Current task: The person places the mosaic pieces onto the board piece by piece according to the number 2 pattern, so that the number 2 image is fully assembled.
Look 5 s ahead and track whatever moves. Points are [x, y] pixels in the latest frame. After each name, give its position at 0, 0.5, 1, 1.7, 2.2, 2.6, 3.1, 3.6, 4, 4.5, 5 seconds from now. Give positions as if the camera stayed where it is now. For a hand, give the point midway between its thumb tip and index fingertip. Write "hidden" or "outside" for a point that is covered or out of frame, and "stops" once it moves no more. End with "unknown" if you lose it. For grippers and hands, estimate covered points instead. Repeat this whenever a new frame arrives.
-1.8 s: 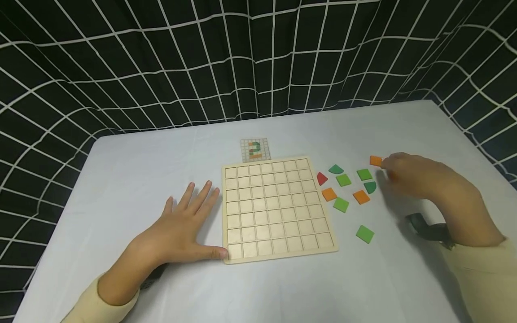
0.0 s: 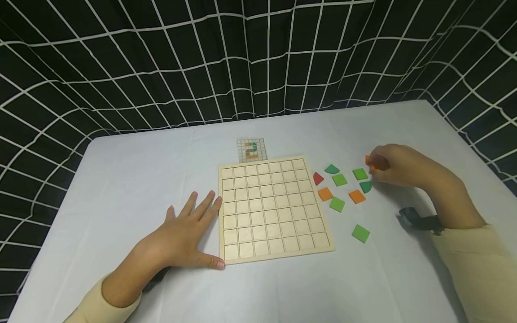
orange square tile: [376, 167] [339, 164] [307, 171] [278, 178] [268, 178] [254, 182] stops
light green square tile: [339, 180] [339, 180] [339, 180] [339, 180] [339, 180] [339, 180] [339, 180] [339, 180] [336, 178] [332, 176] [329, 174]
right hand: [377, 170] [342, 167] [312, 174] [282, 182] [271, 183] [260, 184] [256, 186] [270, 218] [341, 183] [342, 183] [344, 178]

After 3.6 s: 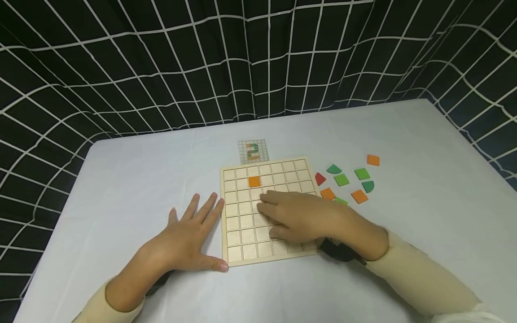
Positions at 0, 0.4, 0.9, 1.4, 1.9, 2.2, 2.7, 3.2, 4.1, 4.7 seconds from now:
light green square tile: [341, 180] [338, 178] [334, 176] [330, 174] [327, 172] [323, 168] [303, 172] [289, 175] [270, 179] [266, 179]
right hand: [273, 219] [343, 183] [344, 183] [346, 177] [337, 172] [329, 169] [312, 172] [297, 175] [278, 182] [276, 185]

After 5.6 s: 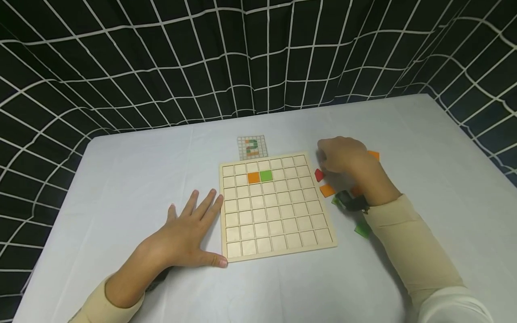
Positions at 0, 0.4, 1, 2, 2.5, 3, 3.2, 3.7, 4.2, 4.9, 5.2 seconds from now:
dark green quarter-circle tile: [324, 157] [326, 153] [323, 152] [320, 151] [303, 160] [289, 168] [287, 171] [283, 175] [279, 174] stops
right hand: [330, 162] [331, 158] [328, 155] [321, 158] [306, 165] [290, 175] [289, 178] [288, 176] [286, 176] [283, 181] [323, 179]

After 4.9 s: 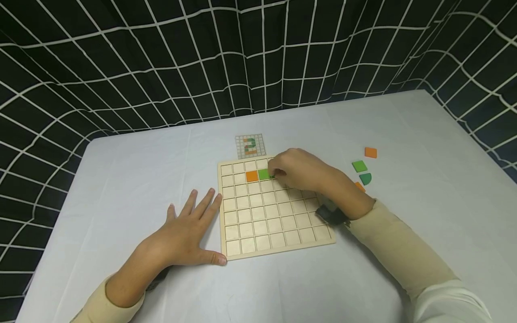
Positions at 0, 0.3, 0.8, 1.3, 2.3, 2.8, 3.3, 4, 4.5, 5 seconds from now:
light green square tile: [359, 166] hidden hidden hidden [314, 166] [302, 173] [289, 179] [280, 181] stops
right hand: [280, 179] [320, 176] [365, 166] [355, 166] [321, 172] [308, 180] [293, 183] [283, 187] [283, 187] [292, 181]

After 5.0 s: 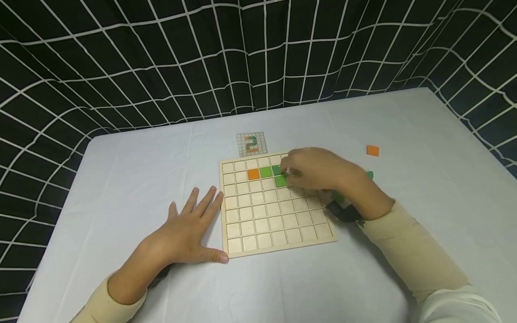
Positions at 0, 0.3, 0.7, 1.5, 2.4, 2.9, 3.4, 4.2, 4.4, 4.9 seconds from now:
dark green quarter-circle tile: [369, 175] [369, 175] hidden hidden [324, 161] [307, 178] [292, 188] [283, 194] stops
right hand: [293, 179] [359, 173] [365, 177] [342, 168] [329, 170] [312, 179] [298, 185] [290, 194] [289, 196] [294, 183]

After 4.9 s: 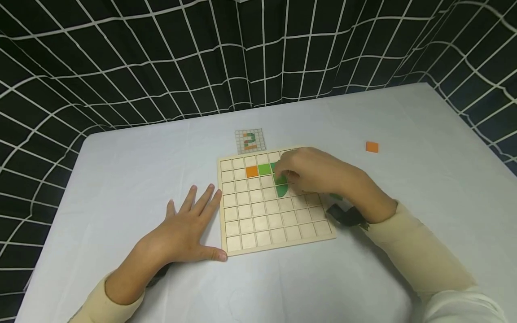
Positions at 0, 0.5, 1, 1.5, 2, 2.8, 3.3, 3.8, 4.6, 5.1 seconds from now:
light green square tile: hidden hidden [344, 193] [348, 193] [346, 196] [364, 178] [341, 191] [333, 185] [299, 193] [278, 193]
orange square tile: [372, 146] [372, 146] [372, 146] [372, 146] [372, 146] [357, 153] [330, 160] stops
light green square tile: [338, 192] [338, 192] [329, 181] [331, 181] [331, 181] [331, 181] [330, 183] hidden hidden hidden
orange square tile: [326, 184] [326, 184] [324, 173] stops

